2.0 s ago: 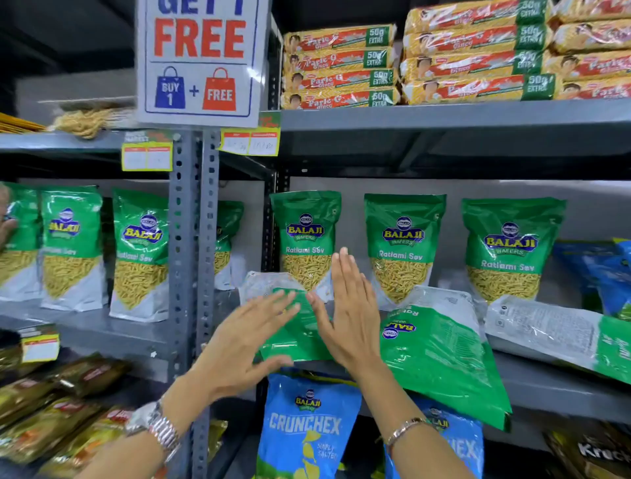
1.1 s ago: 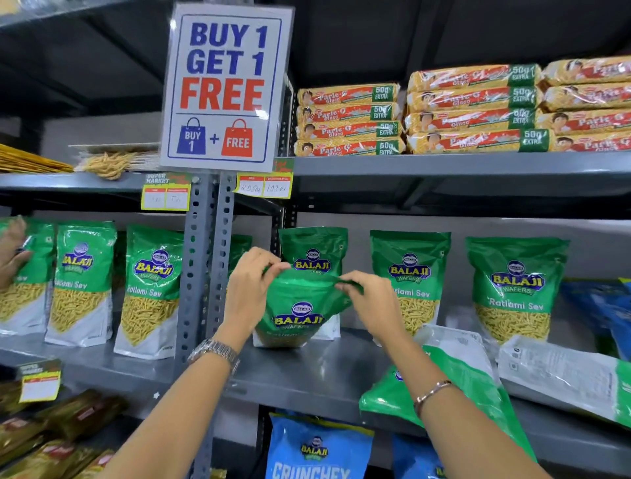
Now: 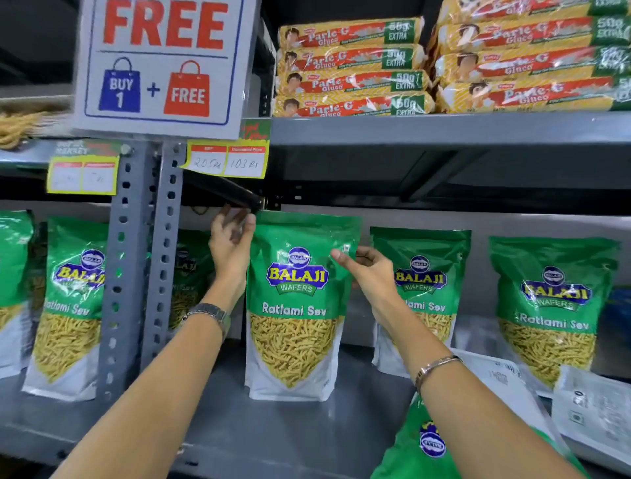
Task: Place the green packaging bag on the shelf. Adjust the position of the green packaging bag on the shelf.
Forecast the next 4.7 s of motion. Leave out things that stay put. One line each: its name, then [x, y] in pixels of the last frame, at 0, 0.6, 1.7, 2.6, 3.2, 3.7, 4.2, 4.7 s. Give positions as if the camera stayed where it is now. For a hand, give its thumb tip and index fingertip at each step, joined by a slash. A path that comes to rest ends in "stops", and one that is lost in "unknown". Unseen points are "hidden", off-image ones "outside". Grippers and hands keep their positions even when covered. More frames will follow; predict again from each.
green Balaji Ratlami Sev bag: [299, 306] [300, 306] [295, 309] [289, 316] stops
green Balaji Ratlami Sev bag: [483, 415] [483, 415] [483, 415] [483, 415] [485, 441] [449, 338] [456, 320] [436, 320]
left hand: [253, 219]/[233, 209] [260, 230]/[235, 224] [270, 339]/[263, 320] [259, 350]/[249, 322] outside/[447, 441] [463, 281]/[425, 268] [464, 220]/[445, 213] [402, 212]/[396, 218]
right hand: [331, 252]/[347, 251] [324, 275]/[339, 270] [303, 338]/[315, 308] [296, 350]/[320, 311] [512, 414]/[482, 375] [539, 439]/[518, 363] [522, 356]/[506, 328] [496, 341]/[476, 321]

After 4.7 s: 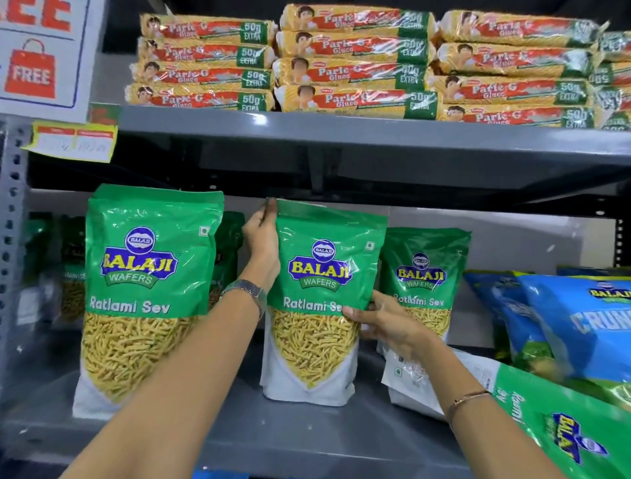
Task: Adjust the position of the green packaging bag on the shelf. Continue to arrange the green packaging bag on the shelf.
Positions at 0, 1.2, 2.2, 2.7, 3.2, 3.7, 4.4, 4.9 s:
green Balaji Ratlami Sev bag: [518, 407] [518, 407] [518, 407] [518, 407] [507, 407] [491, 356] [446, 312] [444, 310]
left hand: [275, 202]/[277, 208] [298, 368]/[285, 318] [291, 385]/[280, 322] [377, 407]/[342, 329] [487, 431]/[515, 380] [442, 359]/[479, 328] [404, 300]/[385, 292] [398, 302]/[399, 301]
right hand: [341, 316]/[339, 300] [321, 341]/[332, 312] [318, 353]/[337, 318] [410, 338]/[439, 288] outside [603, 391]/[583, 341] [488, 234]/[506, 226] [501, 233]/[513, 226]

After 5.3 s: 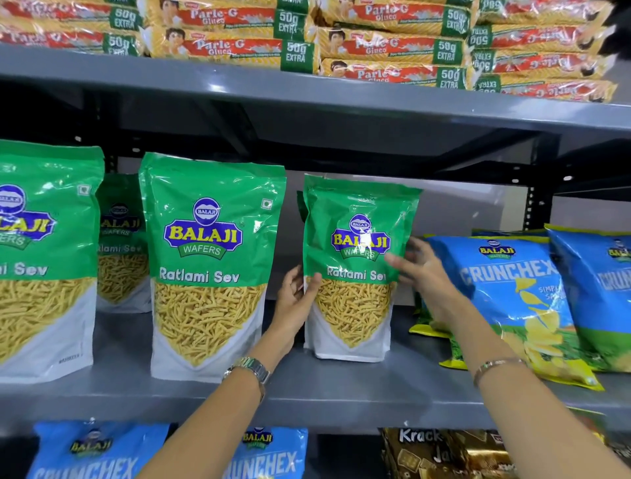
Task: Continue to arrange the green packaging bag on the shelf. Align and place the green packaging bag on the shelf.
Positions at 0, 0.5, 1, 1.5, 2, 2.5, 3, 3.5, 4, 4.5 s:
green Balaji Ratlami Sev bag: [210, 270] [210, 270] [210, 270] [210, 270] [210, 270] [210, 270] [210, 270] [210, 270] [218, 268] [227, 268]
green Balaji Ratlami Sev bag: [354, 270] [354, 268] [371, 273] [376, 274] [376, 274] [383, 276] [380, 275] stops
left hand: [323, 275]/[308, 265] [350, 320]/[321, 277] [364, 337]/[333, 286] [364, 343]/[324, 285] [352, 367]/[320, 299] [362, 370]/[325, 300] [350, 369]/[316, 299] [169, 311]/[121, 263] [173, 355]/[163, 300] [184, 358]/[178, 301]
right hand: [381, 259]/[400, 240] [366, 326]/[369, 293] [386, 341]/[385, 303] [390, 348]/[394, 303] [385, 375]/[388, 317] [395, 380]/[398, 322] [382, 381]/[388, 325] [196, 360]/[269, 288] [196, 352]/[238, 307] [205, 354]/[249, 306]

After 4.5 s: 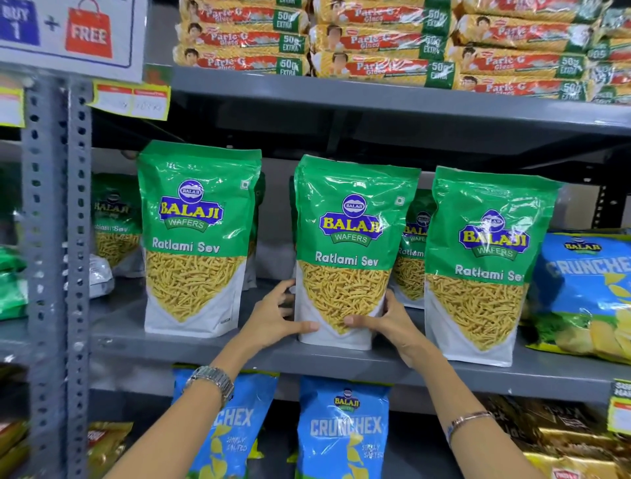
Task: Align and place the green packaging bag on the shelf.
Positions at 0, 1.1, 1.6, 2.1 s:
left hand: [317, 326]/[303, 281] [161, 312]/[146, 267] [177, 308]/[160, 269] [175, 309]/[160, 270]
right hand: [345, 323]/[362, 287] [184, 298]/[232, 261] [196, 300]/[236, 267] [195, 302]/[232, 275]

